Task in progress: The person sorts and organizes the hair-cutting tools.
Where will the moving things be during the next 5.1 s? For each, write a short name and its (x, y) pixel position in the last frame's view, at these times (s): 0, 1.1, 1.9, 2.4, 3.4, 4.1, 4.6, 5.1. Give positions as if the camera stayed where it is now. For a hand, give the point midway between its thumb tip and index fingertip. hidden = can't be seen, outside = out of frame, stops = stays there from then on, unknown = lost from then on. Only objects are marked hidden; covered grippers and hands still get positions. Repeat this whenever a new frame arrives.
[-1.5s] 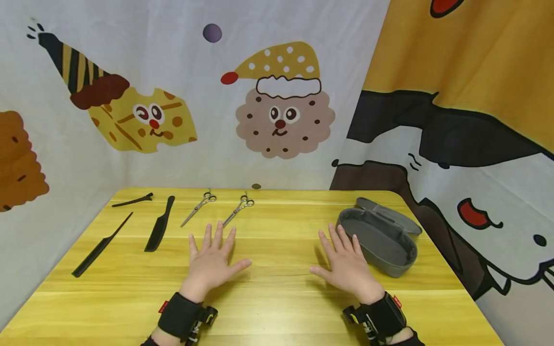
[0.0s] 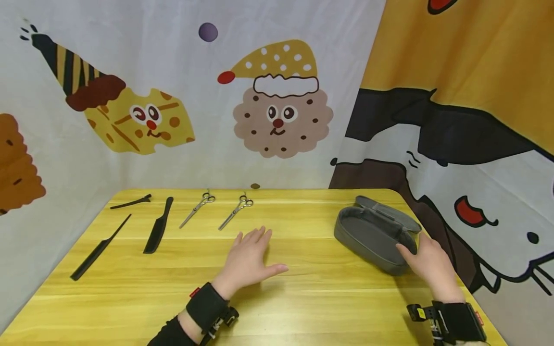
gray zippered tool case: (377, 235) (376, 235) (346, 225) (320, 227) (287, 240) (278, 247) stops
left hand: (280, 250) (302, 242) (301, 219) (289, 218) (252, 238) (245, 246) stops
right hand: (412, 244) (416, 252) (387, 236) (362, 231) (325, 238) (314, 245) (312, 249) (311, 250)

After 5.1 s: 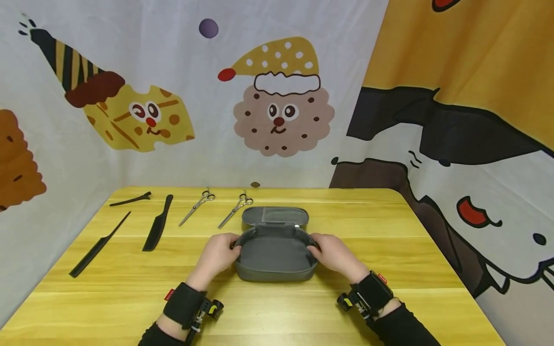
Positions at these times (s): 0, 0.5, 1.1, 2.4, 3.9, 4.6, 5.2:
left hand: (243, 246) (232, 225) (227, 217) (228, 221) (229, 218) (229, 218) (222, 223)

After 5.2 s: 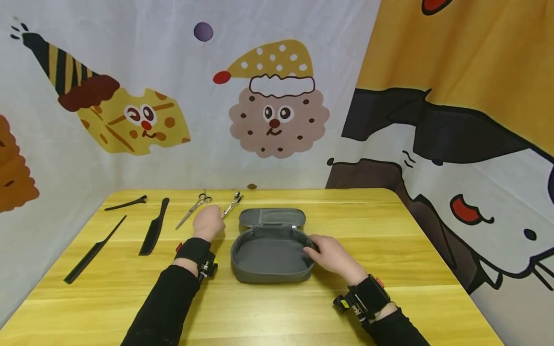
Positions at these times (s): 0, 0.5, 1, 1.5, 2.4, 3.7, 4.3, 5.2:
silver thinning scissors: (230, 207) (222, 198) (237, 188) (265, 201) (286, 217) (296, 210) (293, 221) (286, 230)
left hand: (219, 225) (213, 219) (232, 209) (258, 222) (278, 238) (283, 232) (273, 217) (275, 230)
right hand: (306, 250) (307, 248) (301, 220) (288, 215) (282, 220) (290, 220) (297, 218) (290, 226)

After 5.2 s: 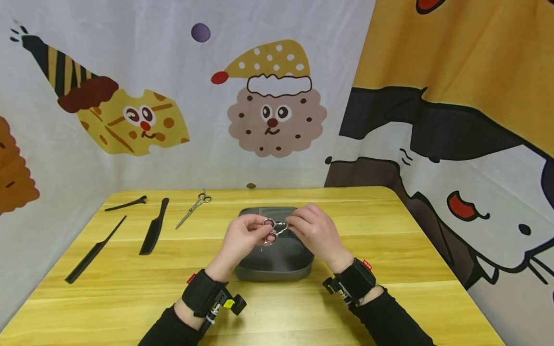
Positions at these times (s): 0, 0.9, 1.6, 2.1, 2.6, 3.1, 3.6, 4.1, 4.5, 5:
silver thinning scissors: (285, 228) (258, 218) (245, 223) (244, 226) (239, 228) (237, 226) (231, 214) (228, 208) (229, 206) (228, 202)
left hand: (273, 228) (240, 222) (225, 226) (224, 229) (220, 231) (217, 229) (211, 216) (208, 210) (209, 207) (209, 203)
right hand: (289, 224) (307, 206) (312, 211) (306, 213) (301, 215) (302, 211) (304, 205) stops

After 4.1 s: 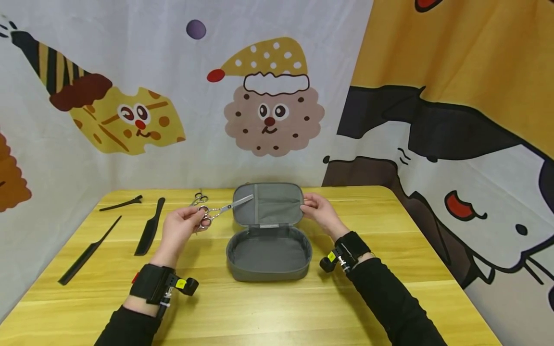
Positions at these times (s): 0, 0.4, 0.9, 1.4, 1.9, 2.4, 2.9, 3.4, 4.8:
silver thinning scissors: (225, 209) (226, 206) (225, 202) (226, 200) (226, 201) (227, 200) (238, 202) (244, 200) (246, 201)
left hand: (204, 210) (205, 207) (205, 203) (206, 198) (205, 198) (208, 197) (219, 199) (224, 198) (232, 201)

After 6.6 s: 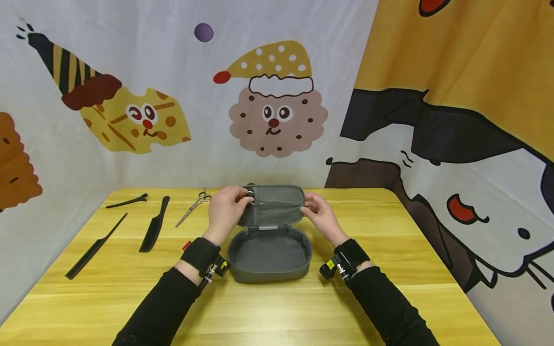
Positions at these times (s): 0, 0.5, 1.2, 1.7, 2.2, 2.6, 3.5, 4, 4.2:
left hand: (252, 196) (248, 195) (238, 197) (231, 204) (234, 209) (235, 210) (238, 212) (239, 217) (240, 218)

